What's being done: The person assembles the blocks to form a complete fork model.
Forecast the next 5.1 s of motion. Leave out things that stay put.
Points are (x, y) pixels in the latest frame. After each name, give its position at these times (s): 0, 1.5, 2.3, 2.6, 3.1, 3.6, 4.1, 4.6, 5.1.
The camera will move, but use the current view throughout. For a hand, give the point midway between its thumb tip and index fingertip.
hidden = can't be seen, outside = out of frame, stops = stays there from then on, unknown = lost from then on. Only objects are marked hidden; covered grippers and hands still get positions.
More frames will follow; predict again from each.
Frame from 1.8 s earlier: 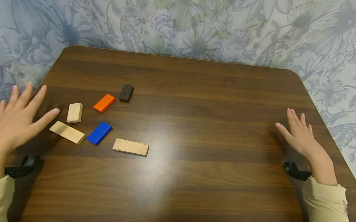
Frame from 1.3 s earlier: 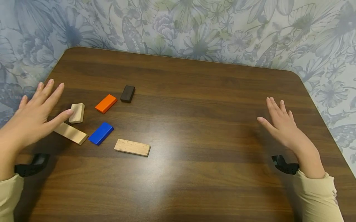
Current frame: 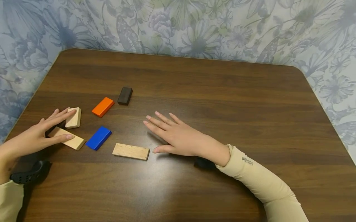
long speckled wooden block: (131, 152) (131, 152) (130, 153) (133, 149) (162, 133) (187, 127) (191, 125) stops
right hand: (145, 136) (125, 155) (126, 154) (129, 149) (156, 131) (181, 125) (184, 124) stops

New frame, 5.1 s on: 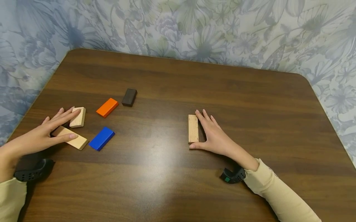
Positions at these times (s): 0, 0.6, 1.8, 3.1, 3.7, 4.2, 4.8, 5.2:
long pale wooden block: (71, 138) (71, 138) (71, 138) (66, 113) (152, 94) (191, 99) (193, 101) (195, 102)
left hand: (73, 123) (72, 123) (65, 135) (53, 111) (139, 94) (179, 98) (182, 100) (184, 102)

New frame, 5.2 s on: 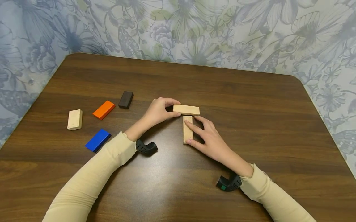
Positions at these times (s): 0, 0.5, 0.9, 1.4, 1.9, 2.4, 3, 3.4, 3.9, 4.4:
long pale wooden block: (186, 110) (187, 112) (187, 114) (182, 118) (182, 120) stops
left hand: (176, 109) (176, 111) (176, 113) (172, 117) unknown

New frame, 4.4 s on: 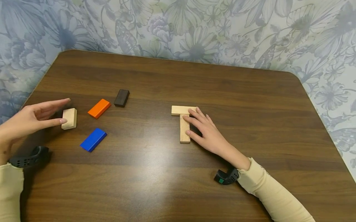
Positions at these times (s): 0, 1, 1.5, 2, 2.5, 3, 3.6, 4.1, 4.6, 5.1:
short wooden block: (70, 118) (65, 121) (69, 108) (121, 120) (162, 149) (175, 158) (177, 157) (181, 156) (183, 156) (184, 155)
left hand: (63, 109) (61, 121) (63, 109) (116, 123) (157, 149) (171, 157) (168, 156) (173, 156) unknown

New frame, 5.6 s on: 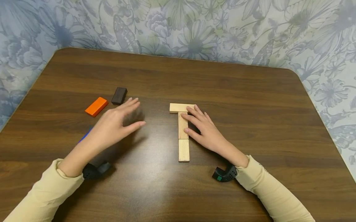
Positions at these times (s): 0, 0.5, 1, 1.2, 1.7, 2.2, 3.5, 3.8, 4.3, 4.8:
orange block: (96, 107) (96, 107) (96, 107) (96, 107) (93, 103) (92, 102) (127, 74) (166, 70) (195, 74) (204, 83)
blue block: (86, 135) (89, 135) (94, 134) stops
left hand: (138, 113) (102, 97) (93, 103) (93, 106) (85, 104) (82, 103) (113, 68) (154, 63) (185, 67) (196, 75)

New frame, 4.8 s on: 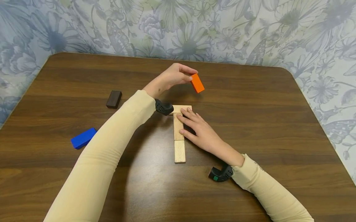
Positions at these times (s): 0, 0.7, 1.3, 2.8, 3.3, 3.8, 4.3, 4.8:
orange block: (197, 83) (194, 92) (191, 94) (189, 98) stops
left hand: (189, 76) (189, 85) (187, 85) (186, 93) (187, 93) (187, 93) (171, 94) (169, 98)

